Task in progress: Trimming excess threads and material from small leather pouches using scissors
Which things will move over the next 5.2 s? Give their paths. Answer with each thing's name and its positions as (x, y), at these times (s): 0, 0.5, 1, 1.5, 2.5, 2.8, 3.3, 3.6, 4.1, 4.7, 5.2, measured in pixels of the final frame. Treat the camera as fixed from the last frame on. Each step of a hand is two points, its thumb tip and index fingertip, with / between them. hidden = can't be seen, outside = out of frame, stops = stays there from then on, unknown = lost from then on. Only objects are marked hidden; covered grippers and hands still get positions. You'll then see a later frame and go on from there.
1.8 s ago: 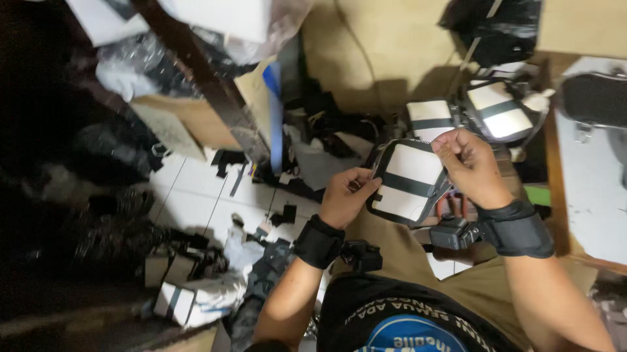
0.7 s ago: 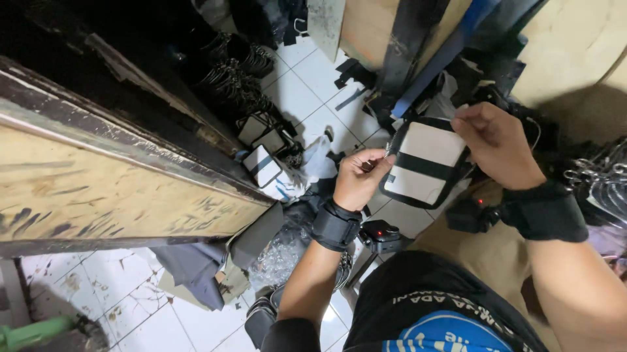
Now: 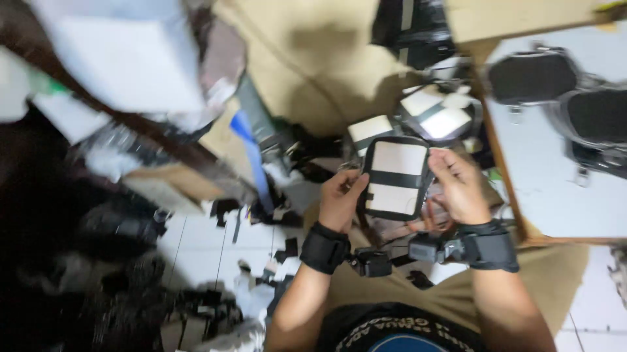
black-edged cream pouch panel with strap: (395, 179) (461, 156) (506, 148) (503, 149) (492, 155) (497, 158) (494, 158) (493, 161) (495, 160) (499, 166) (499, 159)
left hand: (368, 174)/(364, 174) (437, 148)/(435, 150) (492, 141)/(488, 141) (495, 151)/(493, 152) (492, 155)/(489, 153) (493, 156)/(489, 154) (492, 158)/(488, 156) (495, 158)/(491, 157) (494, 158)/(490, 156) (488, 158)/(485, 155) (495, 159)/(491, 158)
right hand: (434, 159)/(428, 153) (474, 158)/(486, 134) (520, 152)/(535, 137) (502, 151)/(500, 145) (500, 155)/(498, 149) (503, 155)/(504, 148) (501, 161)/(502, 149) (498, 161)/(498, 154) (502, 161)/(500, 151) (525, 151)/(518, 155) (497, 163)/(496, 161)

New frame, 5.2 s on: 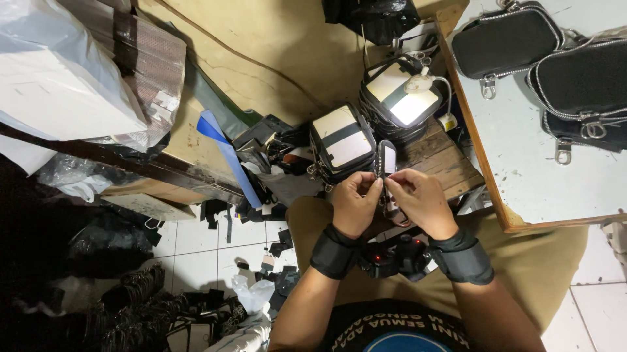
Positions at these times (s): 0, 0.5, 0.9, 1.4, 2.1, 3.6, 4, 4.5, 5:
black-edged cream pouch panel with strap: (387, 178) (382, 176) (378, 177) (382, 177) (380, 178) stops
left hand: (382, 181)/(380, 180) (374, 179)/(373, 180) (377, 183)/(376, 184) (371, 181)/(370, 183) (372, 180)/(371, 184) (370, 181)/(368, 186) (368, 181)/(368, 185) stops
right hand: (387, 182)/(388, 179) (392, 180)/(388, 178) (381, 182)/(383, 182) (386, 193)/(382, 190) (386, 183)/(384, 180) (378, 189)/(376, 183) (382, 186)/(380, 182) (380, 188)/(378, 187) (386, 183)/(386, 180)

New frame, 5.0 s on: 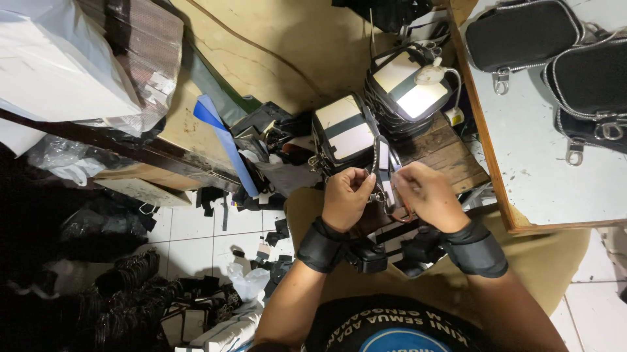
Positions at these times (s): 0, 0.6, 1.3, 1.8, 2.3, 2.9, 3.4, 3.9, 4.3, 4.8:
black-edged cream pouch panel with strap: (384, 174) (380, 159) (375, 160) (374, 161) (373, 162) (361, 155) (365, 156) (362, 155) (361, 158) (376, 165)
orange-handled scissors: (400, 184) (404, 180) (423, 178) (408, 205) (403, 200) (412, 213) (404, 207) (414, 186) (397, 179) (394, 185)
left hand: (373, 176)/(372, 181) (361, 164)/(361, 171) (355, 162)/(356, 170) (361, 165)/(357, 179) (362, 167)/(360, 178) (350, 161)/(345, 178) (353, 163)/(348, 177) (348, 163)/(350, 170) (349, 163)/(350, 169) (371, 171)/(369, 178)
right hand: (395, 181)/(395, 177) (416, 194)/(414, 182) (421, 205)/(424, 179) (405, 224)/(406, 198) (398, 217)/(397, 191) (413, 238)/(409, 205) (403, 225)/(399, 201) (413, 206)/(418, 188) (403, 205)/(404, 178) (392, 180)/(382, 169)

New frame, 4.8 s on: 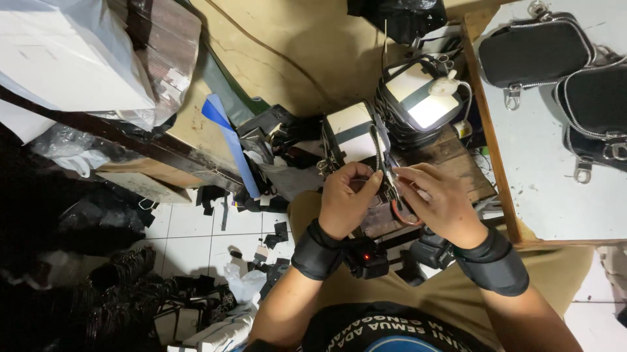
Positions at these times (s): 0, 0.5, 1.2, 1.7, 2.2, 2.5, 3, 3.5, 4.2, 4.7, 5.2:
black-edged cream pouch panel with strap: (384, 168) (387, 172) (389, 173) (388, 173) (392, 168) (387, 194) (397, 200) (394, 202) (393, 205) stops
left hand: (379, 174)/(375, 181) (381, 178)/(377, 183) (380, 178)/(377, 186) (379, 177)/(376, 186) (372, 190)/(368, 179) (376, 187)/(365, 162) (392, 185)/(385, 173) (390, 189)/(382, 174) (391, 191)/(383, 179) stops
right hand: (400, 184)/(390, 173) (404, 184)/(400, 175) (405, 182)/(400, 176) (417, 178)/(416, 170) (432, 162)/(426, 149) (422, 169)/(416, 157) (410, 177)/(409, 168) (423, 178)/(415, 174) (414, 177)/(410, 174) (406, 181)/(402, 175) (417, 179)/(411, 178)

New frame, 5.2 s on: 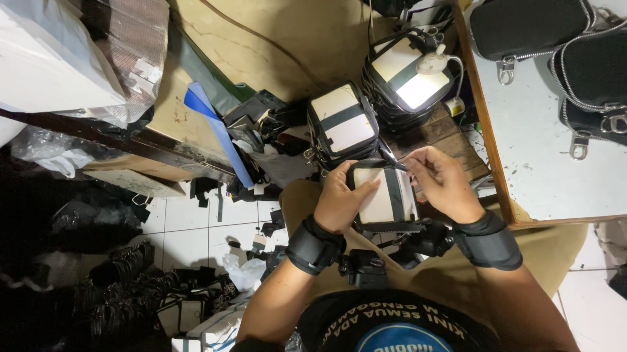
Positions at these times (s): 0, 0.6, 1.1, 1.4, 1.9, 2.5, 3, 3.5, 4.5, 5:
right hand: (412, 164)/(406, 163) (419, 154)/(412, 153) (406, 169)/(401, 165) (407, 171)/(404, 167) (403, 173)/(400, 169) (401, 172)/(397, 169) (401, 172)/(397, 170) (408, 168)/(403, 166) (422, 154)/(419, 158) (406, 166)/(406, 149)

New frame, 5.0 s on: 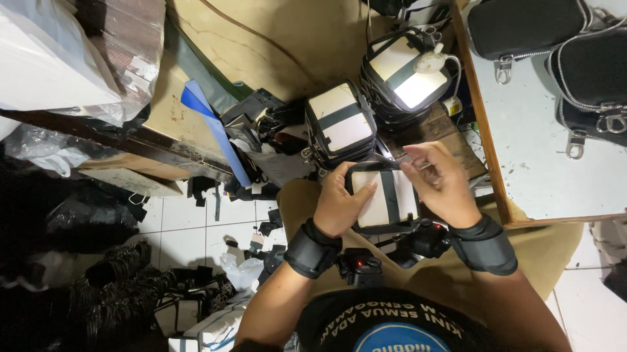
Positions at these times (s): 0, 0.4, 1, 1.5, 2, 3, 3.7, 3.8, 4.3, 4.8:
right hand: (404, 166)/(404, 148) (398, 174)/(389, 164) (397, 175)/(392, 171) (395, 179)/(386, 172) (400, 171)/(395, 167) (404, 170)/(394, 166) (397, 174)/(396, 169) stops

